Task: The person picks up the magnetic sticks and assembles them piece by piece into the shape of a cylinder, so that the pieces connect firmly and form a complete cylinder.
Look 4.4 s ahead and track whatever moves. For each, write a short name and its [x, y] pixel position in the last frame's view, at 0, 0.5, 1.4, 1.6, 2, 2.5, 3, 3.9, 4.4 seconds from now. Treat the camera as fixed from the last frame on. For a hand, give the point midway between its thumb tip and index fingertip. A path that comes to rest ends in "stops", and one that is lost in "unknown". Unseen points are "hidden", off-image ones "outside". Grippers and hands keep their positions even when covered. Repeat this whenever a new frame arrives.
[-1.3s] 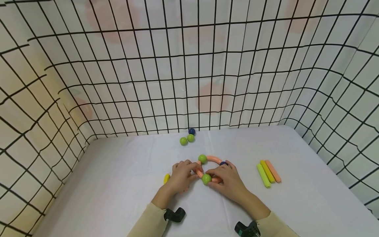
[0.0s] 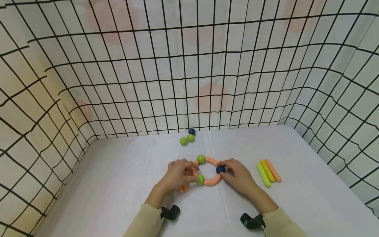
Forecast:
straight peach magnetic stick: [273, 170] [273, 170] [273, 170] [273, 170] [273, 170] [273, 170] [273, 170] [273, 168] [270, 157]
left hand: [202, 175] [200, 174] [193, 170] [199, 172] stops
right hand: [221, 169] [222, 170] [222, 169] [221, 170] [220, 171] [262, 148] [271, 160] [269, 162] [269, 148]

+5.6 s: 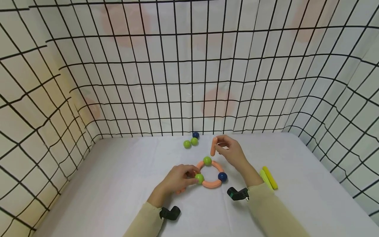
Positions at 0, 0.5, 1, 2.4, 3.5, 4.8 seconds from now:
straight yellow magnetic stick: [271, 178] [271, 178] [271, 178] [271, 178] [270, 173] [242, 159]
right hand: [216, 143] [210, 145] [210, 146] [272, 161] [268, 169] [244, 150]

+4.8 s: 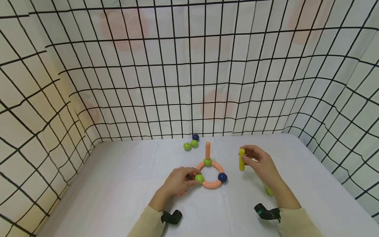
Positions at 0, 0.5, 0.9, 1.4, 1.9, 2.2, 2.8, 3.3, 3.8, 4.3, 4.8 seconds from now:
straight yellow magnetic stick: [242, 160] [226, 162] [225, 165] stops
straight lime magnetic stick: [269, 192] [269, 192] [269, 192] [269, 192] [269, 192] [269, 192] [269, 192] [269, 184] [268, 185] [253, 181] [234, 180]
right hand: [244, 151] [228, 155] [227, 159] [227, 159] [232, 156] [249, 153] [264, 169] [262, 175] [259, 175] [246, 169] [231, 169]

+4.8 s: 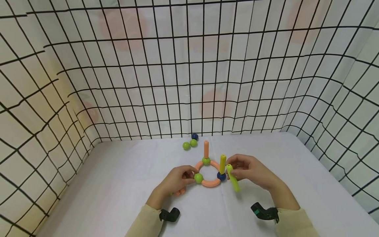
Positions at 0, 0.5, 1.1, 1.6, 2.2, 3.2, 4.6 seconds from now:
straight lime magnetic stick: [233, 178] [207, 170] [198, 169] [198, 169] [198, 166] [200, 169] [200, 169]
right hand: [230, 167] [207, 162] [199, 163] [200, 167] [200, 169] [205, 155] [224, 173]

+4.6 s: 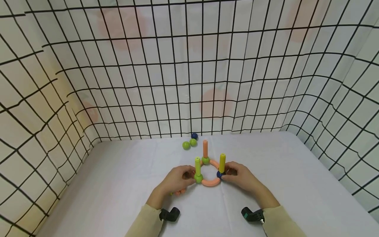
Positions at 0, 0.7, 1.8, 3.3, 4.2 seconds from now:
green magnetic ball: [186, 145] [186, 145] [186, 145] [184, 145] [191, 134]
left hand: [200, 176] [201, 178] [184, 143] [188, 144] [194, 132]

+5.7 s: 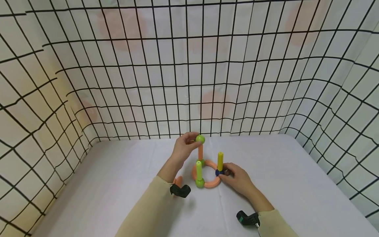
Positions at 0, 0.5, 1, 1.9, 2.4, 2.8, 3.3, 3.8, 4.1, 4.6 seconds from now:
green magnetic ball: [192, 143] [192, 143] [192, 143] [192, 143] [194, 143] [194, 144] [188, 141] [184, 138] [185, 143] [188, 152]
left hand: [203, 138] [203, 138] [198, 141] [194, 141] [198, 141] [198, 144] [192, 140] [189, 137] [190, 141] [192, 150]
right hand: [221, 171] [222, 171] [221, 171] [221, 171] [221, 171] [221, 171] [221, 170] [220, 170] [222, 167] [225, 155]

